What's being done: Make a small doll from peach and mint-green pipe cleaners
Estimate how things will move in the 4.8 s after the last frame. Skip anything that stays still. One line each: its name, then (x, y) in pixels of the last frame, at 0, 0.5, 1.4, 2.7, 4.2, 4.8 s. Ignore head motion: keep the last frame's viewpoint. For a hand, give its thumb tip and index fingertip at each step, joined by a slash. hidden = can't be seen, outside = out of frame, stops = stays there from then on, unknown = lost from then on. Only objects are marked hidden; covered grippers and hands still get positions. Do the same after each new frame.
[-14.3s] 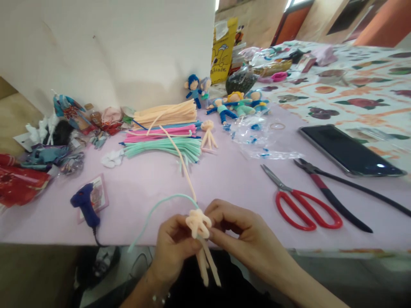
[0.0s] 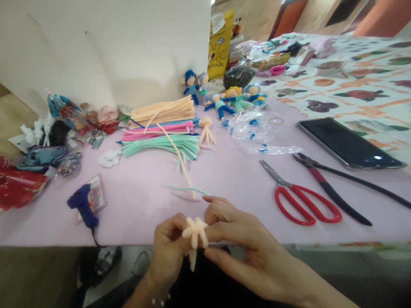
peach pipe cleaner doll frame: (195, 235) (193, 231) (196, 230) (193, 223) (191, 223) (191, 237)
mint-green pipe cleaner: (202, 192) (205, 202) (204, 200) (203, 194) (202, 186) (202, 204)
left hand: (196, 232)/(191, 242) (191, 229)/(186, 234) (195, 225)/(191, 233) (193, 218)/(191, 221) (191, 219)/(189, 223) (197, 231)/(194, 237)
right hand: (206, 235)/(198, 250) (197, 221)/(213, 254) (196, 222)/(212, 245) (200, 220)/(202, 234) (206, 225)/(198, 231) (196, 225)/(205, 240)

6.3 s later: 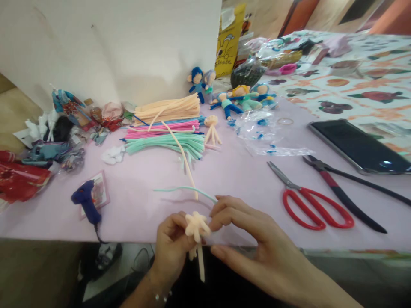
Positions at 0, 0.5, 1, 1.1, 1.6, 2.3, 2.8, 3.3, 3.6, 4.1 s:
mint-green pipe cleaner: (199, 191) (205, 194) (204, 193) (202, 198) (198, 206) (199, 202) (193, 206) (180, 208) (173, 210) (159, 213)
left hand: (198, 233)/(190, 233) (198, 229)/(192, 231) (198, 226)/(189, 230) (198, 226)/(191, 233) (194, 230)/(188, 224) (195, 226)/(180, 231) (192, 224)/(190, 230) (197, 223)/(194, 231) (200, 225)/(193, 236) (200, 225)/(195, 225)
right hand: (213, 235)/(212, 236) (210, 227)/(209, 243) (204, 225)/(212, 230) (202, 229)/(205, 234) (205, 232)/(201, 242) (205, 229)/(202, 239) (196, 227)/(195, 236) (200, 232)/(198, 238) (206, 233)/(205, 242) (198, 225)/(199, 234)

